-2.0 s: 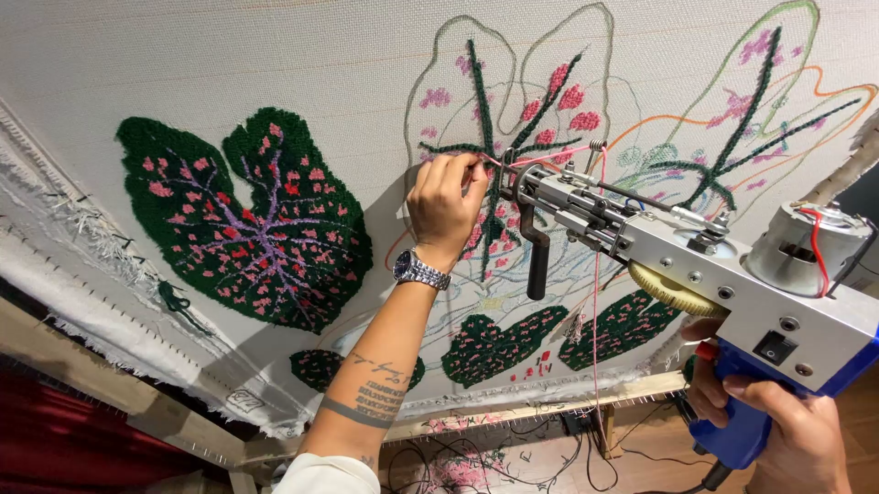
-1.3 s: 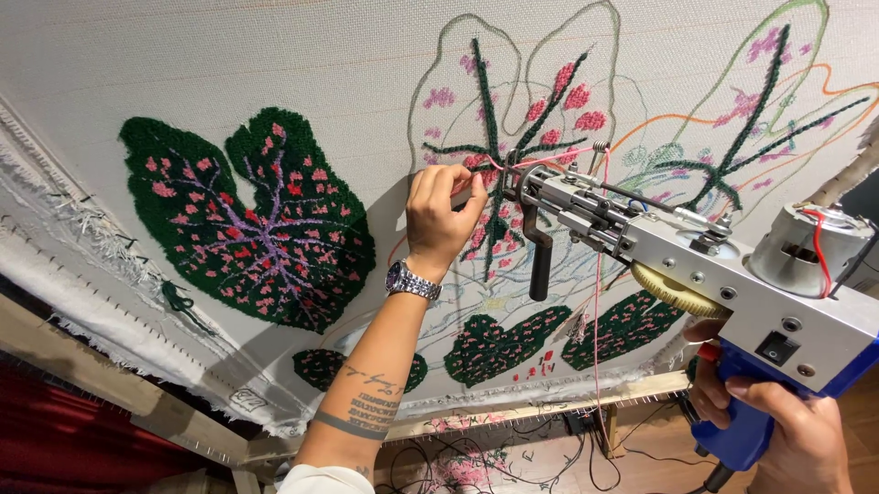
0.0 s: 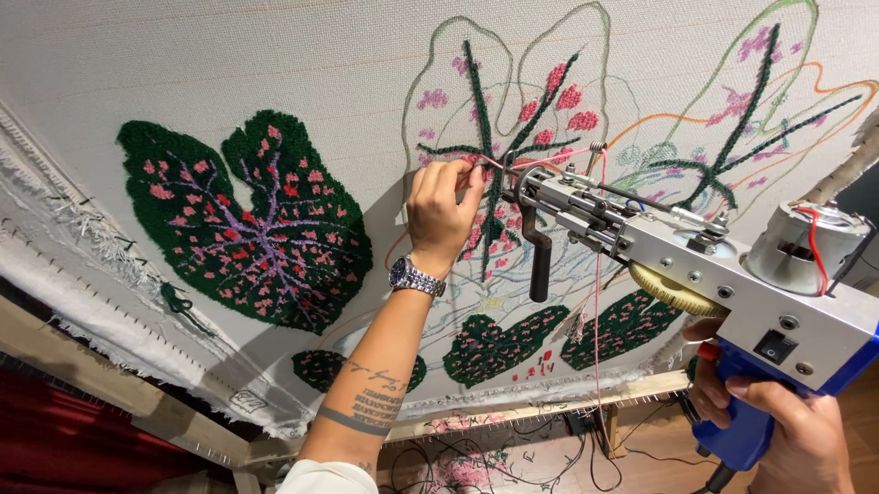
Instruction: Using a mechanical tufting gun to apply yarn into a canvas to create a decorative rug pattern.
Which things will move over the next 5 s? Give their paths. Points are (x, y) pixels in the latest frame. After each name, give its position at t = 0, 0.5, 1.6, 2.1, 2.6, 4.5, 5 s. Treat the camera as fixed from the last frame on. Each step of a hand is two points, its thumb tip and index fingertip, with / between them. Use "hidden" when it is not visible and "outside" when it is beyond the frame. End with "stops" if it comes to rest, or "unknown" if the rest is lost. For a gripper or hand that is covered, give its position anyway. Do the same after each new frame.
blue and silver tufting gun: (725, 284) (726, 284) (686, 302) (671, 305) (659, 301) (405, 224) (442, 256)
pink yarn strand: (599, 263) (598, 265) (563, 305) (544, 310) (533, 327) (400, 350) (412, 333)
left hand: (477, 172)/(467, 170) (477, 179)/(471, 171) (552, 293)/(550, 288) (556, 313)/(556, 313) (526, 299)/(538, 321) (348, 278)/(362, 271) (374, 294)/(373, 295)
right hand: (744, 388)/(718, 331) (742, 386)/(723, 335) (746, 408)/(701, 348) (736, 402)/(693, 342) (801, 402)/(682, 330) (579, 204)/(581, 206) (564, 322)/(547, 304)

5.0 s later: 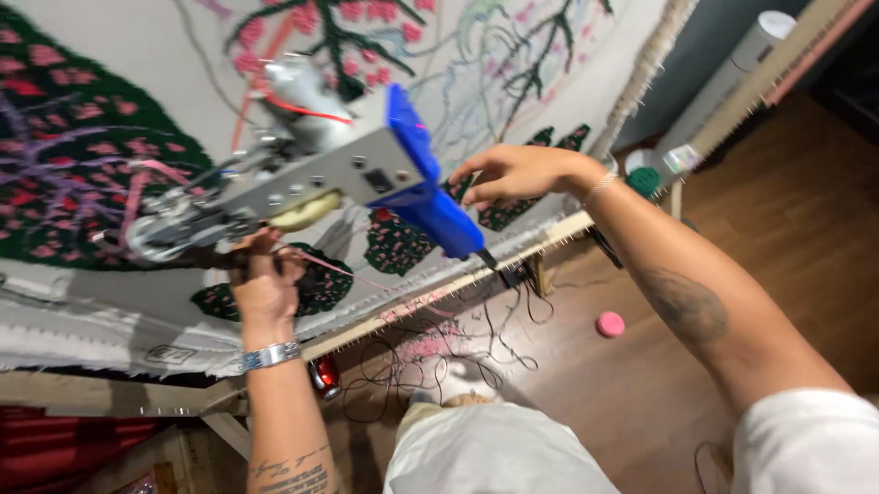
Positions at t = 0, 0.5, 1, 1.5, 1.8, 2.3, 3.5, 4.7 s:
blue and silver tufting gun: (330, 167) (426, 146) (498, 122) (514, 74) (490, 65) (470, 59) (438, 88) (462, 77)
pink yarn strand: (323, 262) (352, 196) (377, 214) (389, 158) (370, 158) (357, 156) (357, 139) (353, 150)
left hand: (261, 232)/(262, 233) (328, 194)/(339, 210) (377, 163)/(379, 187) (373, 102)/(380, 91) (352, 90)/(360, 80) (348, 87)/(361, 85) (338, 99)/(335, 85) (342, 87)/(357, 83)
right hand: (476, 205)/(457, 191) (460, 195)/(458, 191) (512, 190)/(507, 184) (512, 157)/(519, 137) (485, 150)/(487, 127) (462, 146)/(469, 126) (431, 174)/(427, 164) (461, 171)/(456, 150)

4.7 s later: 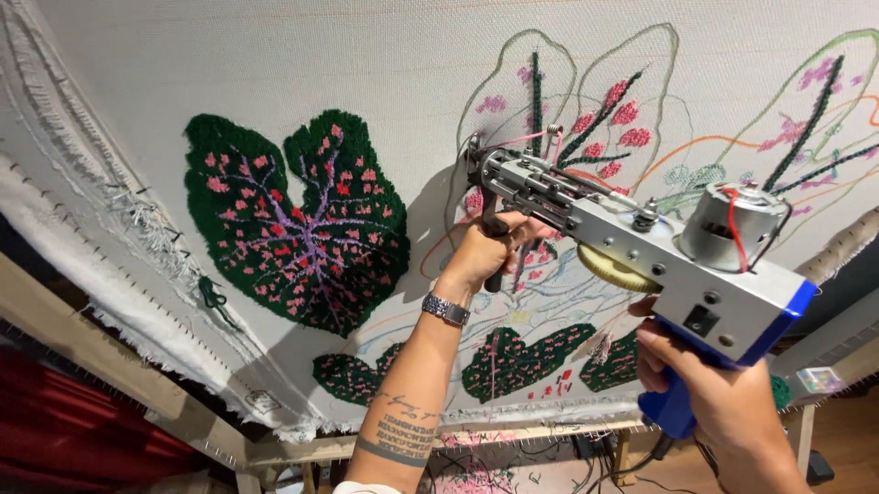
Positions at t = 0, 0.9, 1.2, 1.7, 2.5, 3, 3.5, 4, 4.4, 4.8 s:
blue and silver tufting gun: (654, 258) (726, 282) (708, 287) (701, 287) (680, 262) (631, 253) (640, 258) (659, 264) (708, 280) (698, 277)
pink yarn strand: (519, 274) (567, 293) (543, 309) (529, 318) (526, 302) (518, 284) (523, 283) (530, 284) (539, 308) (544, 310)
left hand: (533, 227)/(542, 225) (577, 255)/(588, 256) (570, 264)/(582, 263) (564, 263)/(569, 271) (554, 247)/(564, 250) (531, 228)/(526, 240) (534, 226)/(542, 230) (540, 227)/(546, 233) (574, 259)/(576, 266) (573, 274)/(573, 278)
right hand: (646, 338)/(639, 316) (741, 381)/(715, 353) (725, 384)/(705, 359) (722, 385)/(698, 351) (688, 354)/(669, 333) (626, 338)/(615, 319) (636, 344)/(631, 323) (655, 352)/(651, 325) (720, 380)/(697, 344) (722, 380)/(693, 340)

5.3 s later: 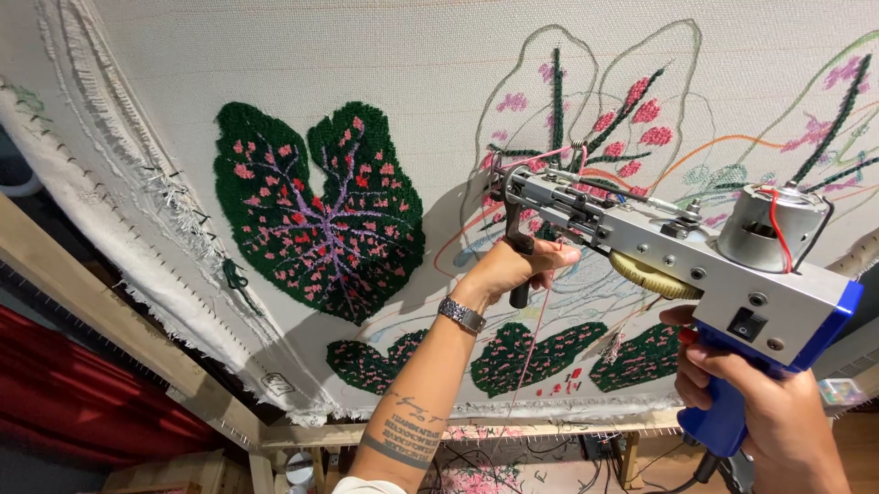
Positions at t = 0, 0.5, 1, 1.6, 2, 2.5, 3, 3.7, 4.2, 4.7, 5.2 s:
blue and silver tufting gun: (684, 261) (644, 255) (644, 259) (670, 262) (714, 267) (722, 270) (721, 270) (725, 269) (717, 264) (726, 270) (694, 271)
pink yarn strand: (547, 295) (531, 280) (533, 280) (546, 281) (564, 293) (567, 283) (564, 283) (567, 280) (555, 297) (556, 307) (546, 310)
left hand: (574, 255)/(564, 269) (549, 231)/(553, 239) (547, 229)/(554, 230) (551, 245)/(551, 247) (574, 248)/(593, 250) (476, 168)/(495, 177) (489, 196)/(495, 201) (488, 185)/(481, 188) (571, 251)/(581, 233) (586, 267)/(597, 265) (573, 270)/(584, 269)
right hand: (697, 354)/(674, 319) (648, 341)/(641, 314) (644, 343)/(644, 319) (676, 353)/(666, 319) (735, 377)/(704, 336) (743, 377)/(718, 343) (742, 379)/(711, 337) (749, 383)/(722, 343) (742, 376)/(716, 331) (754, 384)/(731, 346) (723, 378)/(701, 338)

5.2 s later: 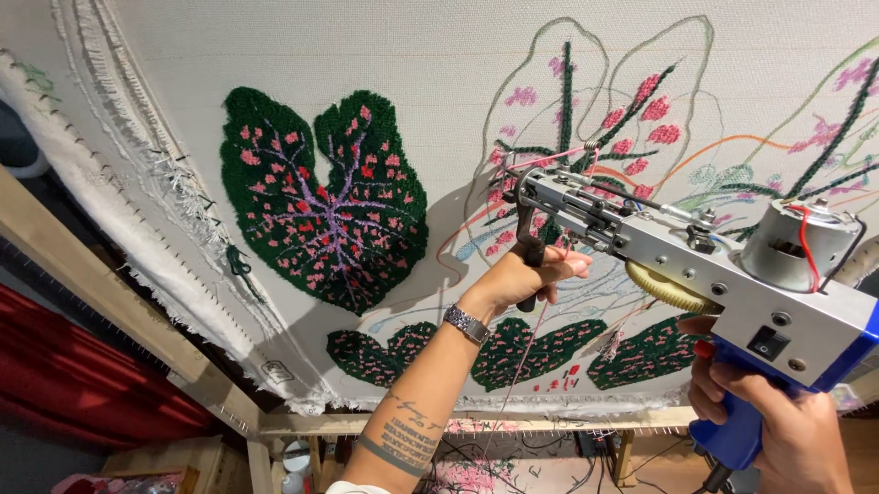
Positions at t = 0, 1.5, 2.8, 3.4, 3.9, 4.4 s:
blue and silver tufting gun: (698, 269) (697, 277) (659, 262) (726, 290) (694, 277) (678, 266)
pink yarn strand: (547, 305) (541, 306) (540, 278) (568, 300) (555, 300) (545, 292)
left hand: (575, 265)/(586, 264) (575, 261)/(577, 260) (553, 222)/(545, 212) (587, 254)/(599, 254) (567, 261)/(581, 264) (564, 247)/(573, 250)
right hand: (722, 377)/(701, 336) (715, 383)/(694, 342) (657, 349)/(654, 322) (742, 400)/(724, 360) (715, 382)/(695, 339) (692, 365)/(676, 323)

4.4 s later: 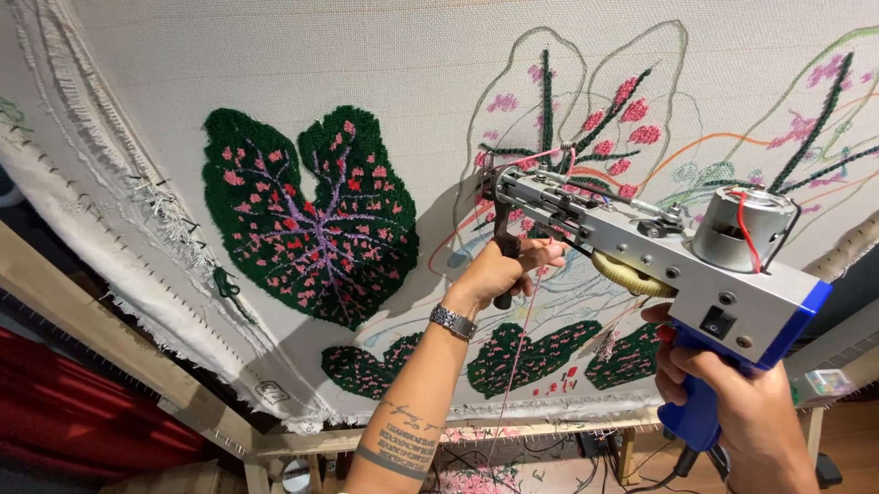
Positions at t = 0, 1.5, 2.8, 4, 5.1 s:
blue and silver tufting gun: (662, 258) (681, 264) (747, 305) (736, 287) (701, 288)
pink yarn strand: (536, 291) (530, 301) (579, 309) (576, 282) (558, 291)
left hand: (552, 245)/(560, 247) (560, 243)/(567, 237) (589, 278)/(601, 264) (533, 233)/(536, 229) (497, 235)/(494, 231)
right hand: (681, 354)/(664, 314) (699, 365)/(682, 325) (775, 409)/(750, 365) (762, 401)/(737, 362) (735, 400)/(704, 354)

